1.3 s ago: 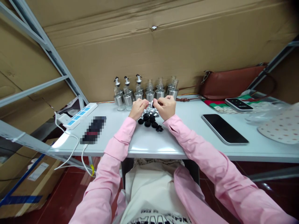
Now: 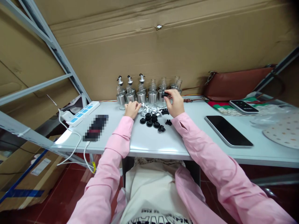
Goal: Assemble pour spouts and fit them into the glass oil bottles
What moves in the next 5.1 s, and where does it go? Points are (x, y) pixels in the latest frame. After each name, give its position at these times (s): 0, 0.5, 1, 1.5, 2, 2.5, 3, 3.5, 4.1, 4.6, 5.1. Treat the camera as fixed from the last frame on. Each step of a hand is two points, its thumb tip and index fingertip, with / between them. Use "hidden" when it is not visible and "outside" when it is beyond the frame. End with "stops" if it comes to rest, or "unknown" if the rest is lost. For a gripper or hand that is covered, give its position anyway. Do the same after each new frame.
black round spout stopper: (167, 95) (162, 113) (159, 121) hidden hidden hidden hidden hidden hidden hidden hidden
left hand: (141, 104)/(139, 108) (143, 105)/(141, 110) (149, 108)/(146, 114) (148, 108)/(145, 114) (146, 106)/(144, 112) (147, 107)/(144, 113) (147, 107)/(144, 113) (136, 106)/(141, 102) (131, 107)/(134, 100) (127, 105)/(127, 95) (129, 104)/(135, 97)
right hand: (165, 97)/(163, 93) (159, 113)/(161, 112) (158, 120)/(160, 121) (162, 126)/(161, 123) (157, 121)/(158, 122) (157, 121)/(156, 123) (158, 122)/(157, 124) (154, 119)/(155, 121) (153, 110)/(153, 112) (153, 95)/(152, 97) (140, 76)/(143, 75)

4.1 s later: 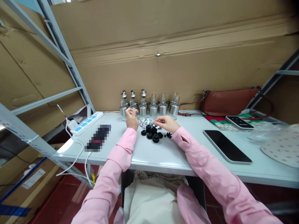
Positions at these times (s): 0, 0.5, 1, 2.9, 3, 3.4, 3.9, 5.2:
glass oil bottle with steel sleeve: (143, 108) (143, 108) (143, 108) (152, 124) (151, 116) (148, 106) (145, 106) hidden
silver pour spout: (143, 93) (143, 93) (144, 93) (171, 91) (168, 92) (156, 95) (150, 100) (138, 107)
left hand: (133, 119)/(137, 113) (130, 117)/(130, 107) (132, 116)/(137, 109) (154, 131)/(161, 126) (155, 127)/(159, 121) (149, 113)/(142, 104) (133, 111)/(130, 107) (138, 113)/(138, 107)
right hand: (154, 123)/(155, 125) (154, 109)/(153, 110) (143, 91)/(146, 90) (165, 75)/(173, 83) unknown

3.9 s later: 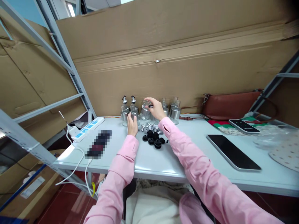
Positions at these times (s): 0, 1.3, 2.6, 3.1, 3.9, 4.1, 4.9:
silver pour spout: (150, 105) (139, 112) (152, 127) (140, 120) (140, 121) (142, 120) (150, 124)
small black spout cap: hidden hidden hidden (166, 114) (174, 131) stops
left hand: (134, 116)/(131, 112) (139, 118)/(138, 112) (157, 127)/(152, 128) (143, 119)/(141, 122) (144, 120)/(140, 122) (146, 122)/(141, 120) (153, 126)/(150, 124)
right hand: (146, 107)/(143, 100) (137, 112)/(139, 107) (151, 125)/(155, 124) (166, 112)/(164, 116) (175, 128)/(173, 125) (168, 120)/(167, 122) (153, 122)/(157, 128)

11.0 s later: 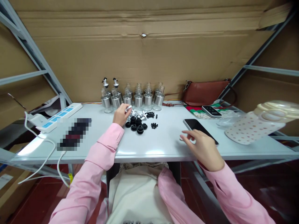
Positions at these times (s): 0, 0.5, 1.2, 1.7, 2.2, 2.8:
right hand: (180, 135)/(180, 133) (129, 108)/(127, 109) (137, 104)/(138, 103) (133, 110)/(130, 104) (138, 104)/(136, 106) (136, 104)/(141, 112)

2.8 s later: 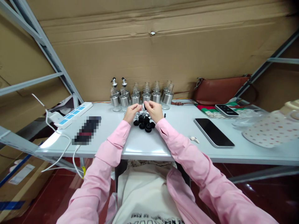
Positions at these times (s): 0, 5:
right hand: (145, 102)/(149, 110) (121, 85)/(124, 80)

